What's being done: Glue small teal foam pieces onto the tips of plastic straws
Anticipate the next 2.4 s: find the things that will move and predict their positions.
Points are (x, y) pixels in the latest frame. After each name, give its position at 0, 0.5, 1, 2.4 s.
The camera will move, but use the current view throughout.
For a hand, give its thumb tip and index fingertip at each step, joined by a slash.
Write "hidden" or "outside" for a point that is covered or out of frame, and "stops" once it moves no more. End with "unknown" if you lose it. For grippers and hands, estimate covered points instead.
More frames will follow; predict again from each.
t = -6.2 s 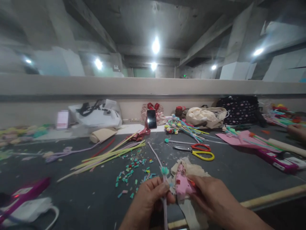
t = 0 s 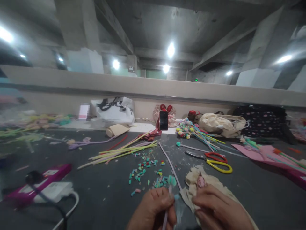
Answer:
lilac straw with teal foam tip: (168, 204) (178, 212) (185, 219) (176, 217)
left hand: (173, 193)/(171, 214) (183, 211)/(179, 227) (192, 222)/outside (182, 214)/(177, 227)
right hand: (198, 212)/(192, 208) (195, 211)/(193, 222) (202, 211)/(201, 218) (203, 206)/(194, 205)

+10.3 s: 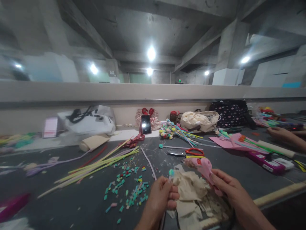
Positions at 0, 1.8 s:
lilac straw with teal foam tip: (167, 195) (128, 217)
pink hot glue gun: (206, 171) (156, 213)
left hand: (175, 179)/(172, 186) (130, 207)/(133, 219)
right hand: (209, 176)/(205, 175) (132, 207)/(130, 218)

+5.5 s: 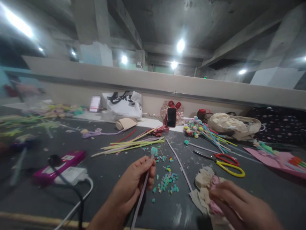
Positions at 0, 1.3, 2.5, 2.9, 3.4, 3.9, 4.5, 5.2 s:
lilac straw with teal foam tip: (145, 183) (148, 186) (145, 180) (146, 181) (149, 183) (151, 189) (155, 193) (155, 196)
left hand: (155, 162)/(155, 167) (155, 166)/(155, 175) (153, 169)/(152, 177) (152, 169)/(152, 174) (154, 170)/(155, 178) (159, 175)/(162, 183) (168, 179)/(166, 192) (168, 182)/(166, 192)
right hand: (218, 205)/(209, 197) (159, 172)/(158, 173) (153, 168)/(155, 173) (153, 170)/(153, 171) (164, 169)/(163, 172) (171, 167)/(171, 169) (173, 173)/(173, 178) (173, 176)/(173, 181)

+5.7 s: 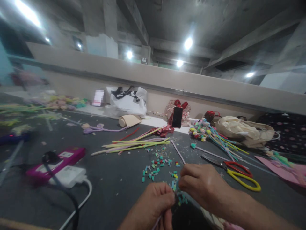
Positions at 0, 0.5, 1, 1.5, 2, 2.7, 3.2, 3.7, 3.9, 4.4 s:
lilac straw with teal foam tip: (164, 210) (162, 204) (163, 197) (178, 223) (189, 229) outside (161, 219) (151, 207) (152, 204) (158, 203)
left hand: (177, 198)/(174, 206) (173, 187)/(172, 199) (168, 188)/(168, 192) (187, 227)/(178, 226) (191, 227)/(178, 228) (184, 229)/outside unknown
right hand: (184, 186)/(184, 192) (200, 182)/(190, 177) (188, 200)/(181, 202) (188, 228)/(179, 191) outside/(190, 220) unknown

